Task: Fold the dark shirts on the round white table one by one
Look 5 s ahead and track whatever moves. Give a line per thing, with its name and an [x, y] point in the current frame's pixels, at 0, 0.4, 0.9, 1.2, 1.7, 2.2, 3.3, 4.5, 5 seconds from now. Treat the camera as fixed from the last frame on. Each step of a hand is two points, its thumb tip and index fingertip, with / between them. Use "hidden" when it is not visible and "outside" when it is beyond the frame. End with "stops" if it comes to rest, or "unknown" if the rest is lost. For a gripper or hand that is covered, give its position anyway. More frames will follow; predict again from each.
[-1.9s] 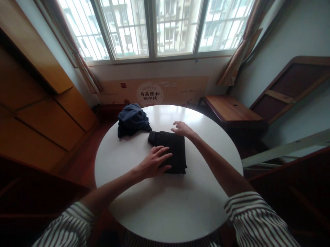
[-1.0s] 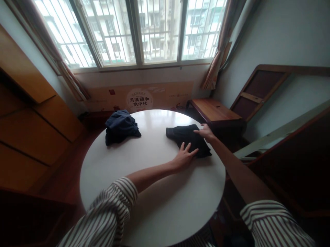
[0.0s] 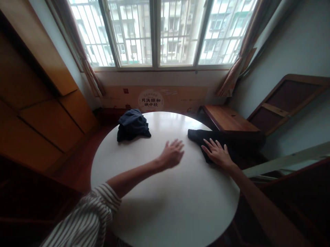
navy button-up shirt: [133, 123] [135, 123] [148, 131] [165, 159] [164, 169] [168, 171] [158, 167] [172, 171] [175, 175]
left hand: [183, 152]/[184, 145] [140, 114]/[134, 119] [160, 130]/[163, 128] [153, 154]/[157, 153] [141, 153]/[142, 157] [150, 147]/[149, 147] [129, 145]/[125, 148] [142, 170]/[147, 169] [146, 169]/[151, 159]
right hand: [203, 147]/[204, 139] [202, 152]/[204, 144] [203, 152]/[205, 144] [198, 158]/[203, 148] [190, 183]/[183, 170] [194, 144]/[193, 140] [180, 172]/[178, 166] [185, 120]/[184, 123] [202, 128]/[200, 126]

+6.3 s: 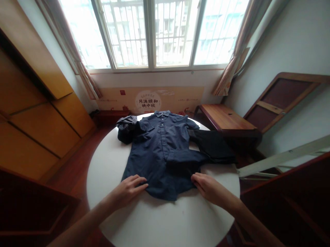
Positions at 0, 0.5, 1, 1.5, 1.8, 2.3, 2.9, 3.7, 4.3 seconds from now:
navy button-up shirt: [163, 154] [164, 155] [164, 166] stops
left hand: [142, 193]/[150, 186] [120, 181]/[132, 177] [130, 234]/[142, 201] [138, 193]/[144, 191] [142, 144]/[146, 137] [122, 120]/[126, 121] [160, 147]/[159, 140] [161, 147]/[160, 140] [153, 166]/[153, 167]
right hand: [197, 183]/[194, 187] [200, 168]/[192, 159] [207, 196]/[198, 174] [212, 235]/[190, 205] [172, 189]/[167, 181] [174, 218]/[173, 206] [186, 128]/[186, 129] [203, 119]/[206, 116] [220, 220]/[215, 190]

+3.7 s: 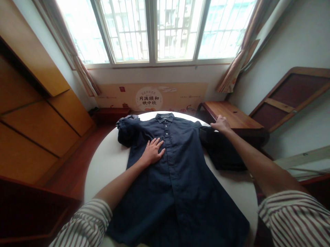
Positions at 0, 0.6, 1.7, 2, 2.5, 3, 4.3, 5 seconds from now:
navy button-up shirt: [170, 172] [171, 175] [169, 180] [170, 180] [170, 180] [166, 172] stops
left hand: [165, 150]/[163, 142] [158, 174]/[158, 175] [107, 229]/[124, 227] [130, 240]/[151, 236] [163, 212]/[160, 216] [171, 168]/[171, 156] unknown
right hand: [211, 120]/[215, 116] [238, 240]/[229, 203] [258, 242]/[245, 234] outside/[205, 241] [219, 198]/[215, 198] [200, 124]/[203, 125] [193, 116]/[192, 113] [214, 112]/[211, 107]

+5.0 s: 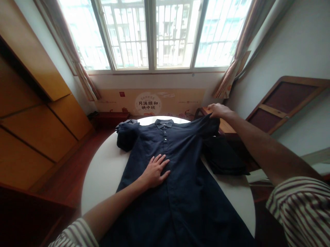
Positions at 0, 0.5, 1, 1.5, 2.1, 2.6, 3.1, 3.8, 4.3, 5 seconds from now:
right hand: [210, 118]/[208, 113] [203, 160]/[199, 152] outside/[217, 235] outside/[233, 238] [201, 191]/[195, 186] [165, 141]/[167, 135] [163, 135]/[166, 131] [161, 193]/[160, 170] [161, 218]/[159, 184] [120, 242]/[117, 202]

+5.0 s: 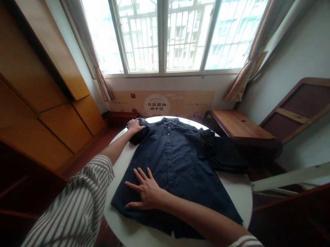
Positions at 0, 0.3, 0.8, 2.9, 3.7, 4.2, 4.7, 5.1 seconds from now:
left hand: [146, 127]/[139, 124] [142, 124]/[136, 122] [131, 116]/[131, 113] [157, 144]/[157, 138] stops

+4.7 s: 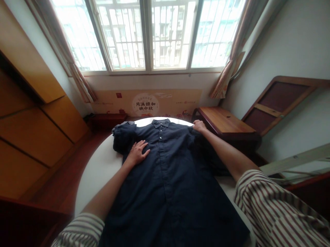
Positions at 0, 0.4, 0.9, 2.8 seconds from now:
left hand: [149, 150]/[148, 144] [149, 150]/[148, 144] [150, 242]/[154, 231] [165, 155]/[166, 148]
right hand: [192, 125]/[192, 124] [207, 171]/[208, 173] outside/[232, 228] [198, 125]/[199, 125]

